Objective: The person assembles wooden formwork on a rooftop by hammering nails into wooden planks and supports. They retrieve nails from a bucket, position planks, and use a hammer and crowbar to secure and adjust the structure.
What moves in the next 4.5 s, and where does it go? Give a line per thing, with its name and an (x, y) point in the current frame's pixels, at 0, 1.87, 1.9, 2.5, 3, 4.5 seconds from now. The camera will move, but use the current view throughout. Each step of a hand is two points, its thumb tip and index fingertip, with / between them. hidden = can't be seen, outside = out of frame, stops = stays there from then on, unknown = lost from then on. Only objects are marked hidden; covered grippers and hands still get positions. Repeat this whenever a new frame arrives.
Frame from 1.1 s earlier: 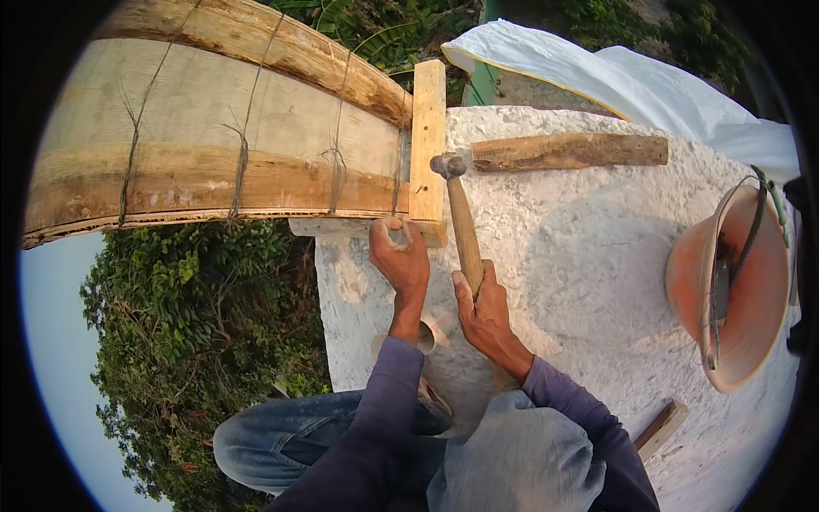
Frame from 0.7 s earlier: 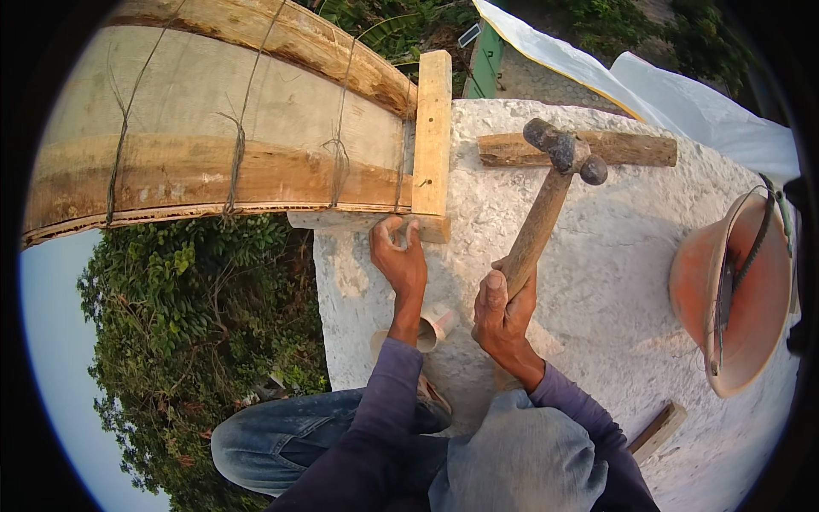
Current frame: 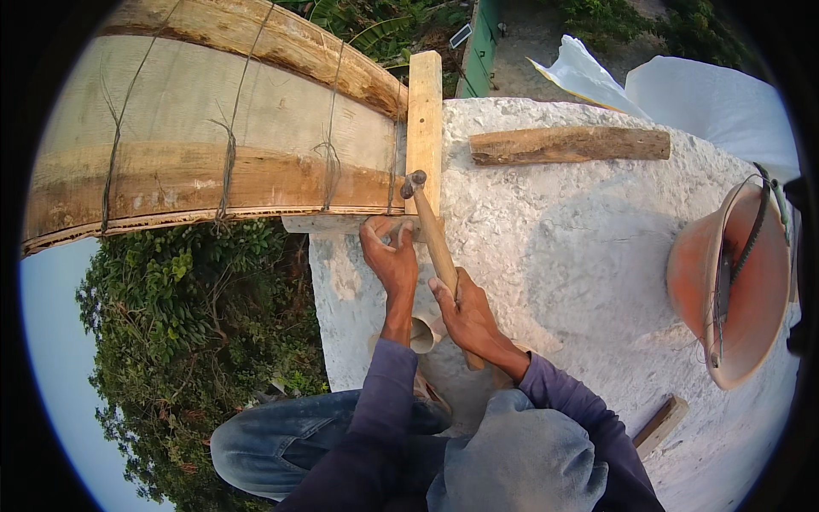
ball-peen hammer with wooden handle: (438, 250) (556, 204) (548, 211) (451, 240) (497, 234) (573, 313)
left hand: (409, 225)/(383, 215) (412, 226)/(384, 217) (411, 225)/(384, 216) (411, 223)/(384, 215) (411, 226)/(386, 219) (420, 144)/(403, 110)
right hand: (435, 276)/(449, 278) (484, 263)/(482, 261) (494, 263)/(487, 261) (444, 266)/(460, 268) (490, 278)/(497, 288) (621, 393)/(647, 360)

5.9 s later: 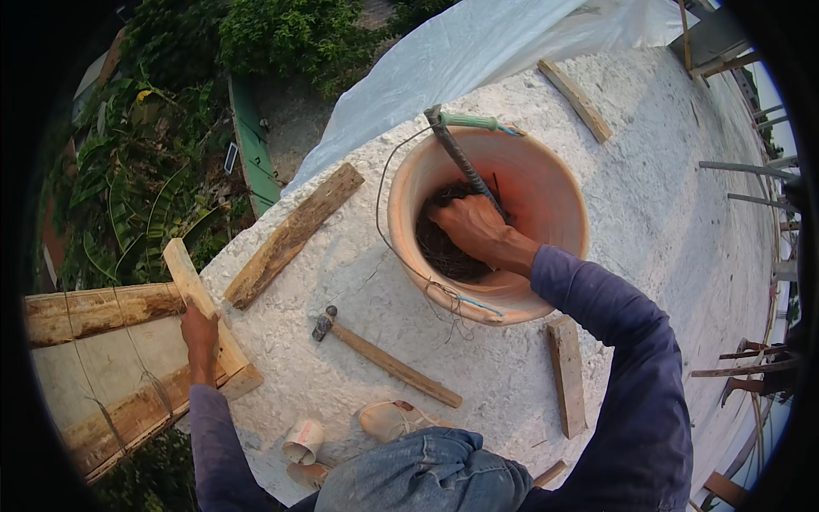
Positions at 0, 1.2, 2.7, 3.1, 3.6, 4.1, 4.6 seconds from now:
right hand: (445, 222)/(440, 219) (460, 235)/(467, 243) (463, 235)/(464, 223) (462, 232)/(453, 217) (464, 254)/(468, 252) (458, 266)/(462, 266) (461, 256)/(466, 256)

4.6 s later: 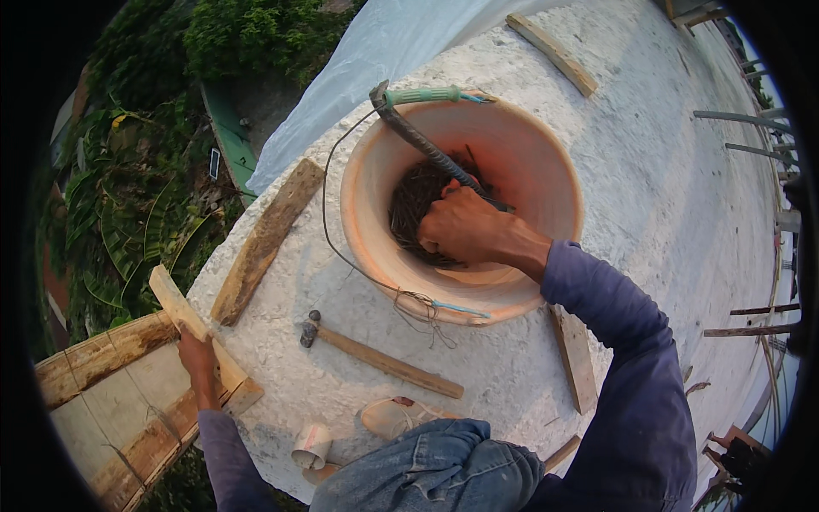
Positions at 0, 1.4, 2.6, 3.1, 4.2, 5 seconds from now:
right hand: (443, 240)/(448, 239) (447, 204)/(428, 182) (441, 254)/(431, 259) (429, 214)/(416, 210) (436, 219)/(419, 215) (443, 209)/(439, 208)

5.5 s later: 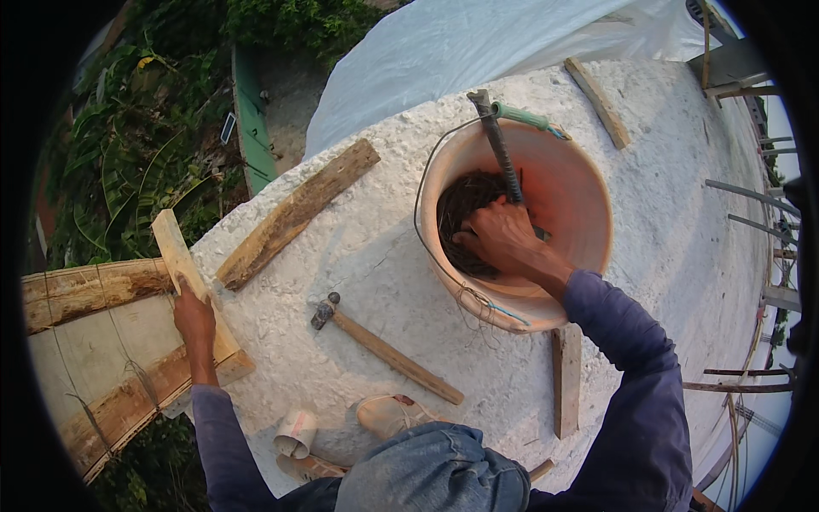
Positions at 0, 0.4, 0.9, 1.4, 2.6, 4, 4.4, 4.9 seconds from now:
ball-peen hammer with wooden handle: (383, 351) (383, 351) (383, 351) (383, 351) (251, 311) (207, 284) (212, 242) (213, 232)
steel nail: hidden hidden (494, 304) (237, 277) (162, 259) (165, 258) stops
left hand: (204, 296)/(177, 273) (209, 297)/(181, 274) (350, 339)/(327, 303) (247, 280)/(242, 268) (165, 260)/(165, 255) (167, 260)/(167, 258) (216, 299)/(204, 291) (228, 325)/(212, 308)
right hand: (463, 238)/(477, 237) (468, 237)/(479, 234) (521, 320)/(525, 326) (359, 356)/(365, 331) (289, 361)/(287, 332) (229, 316)/(236, 302) (229, 311)/(238, 295) (223, 310)/(233, 295)

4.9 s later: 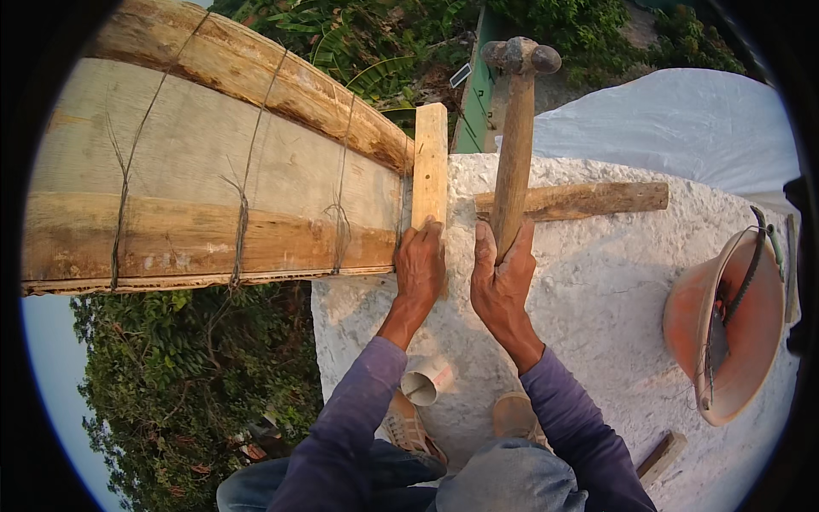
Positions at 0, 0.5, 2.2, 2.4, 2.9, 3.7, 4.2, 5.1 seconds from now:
ball-peen hammer with wooden handle: (514, 160) (542, 169) (474, 181) (477, 180) (479, 198) (435, 203) (441, 191) (444, 181)
right hand: (480, 233)/(494, 227) (486, 231)/(502, 226) (464, 243)/(482, 237) (460, 243)/(480, 237) (500, 244)/(520, 238) (452, 236)/(471, 235) (456, 233)/(474, 228) (456, 230)/(475, 225)

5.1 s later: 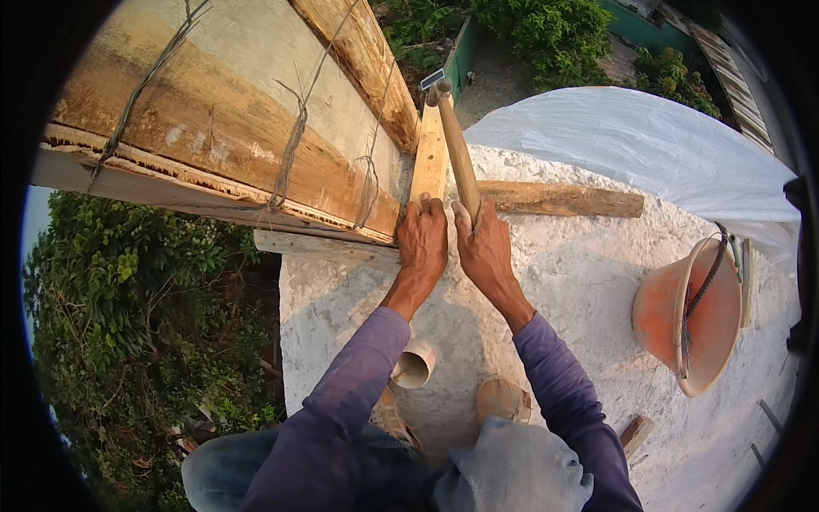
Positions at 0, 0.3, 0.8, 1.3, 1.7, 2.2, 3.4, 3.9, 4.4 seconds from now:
ball-peen hammer with wooden handle: (461, 160) (454, 171) (465, 155) (524, 209) (570, 352) (565, 349) stops
left hand: (436, 211)/(430, 205) (437, 210)/(431, 200) (434, 214)/(428, 198) (435, 213)/(429, 209) (451, 186)/(437, 164) (422, 202)/(420, 165) (373, 321)/(389, 288) (118, 220)/(140, 217) (83, 190)/(119, 149)
right hand: (458, 210)/(475, 208) (458, 208)/(474, 210) (460, 205)/(473, 206) (503, 268)/(508, 279) (533, 387)/(539, 387) (529, 390)/(532, 389) (529, 386)/(537, 378) (524, 358)/(531, 347) (520, 330)/(528, 318)

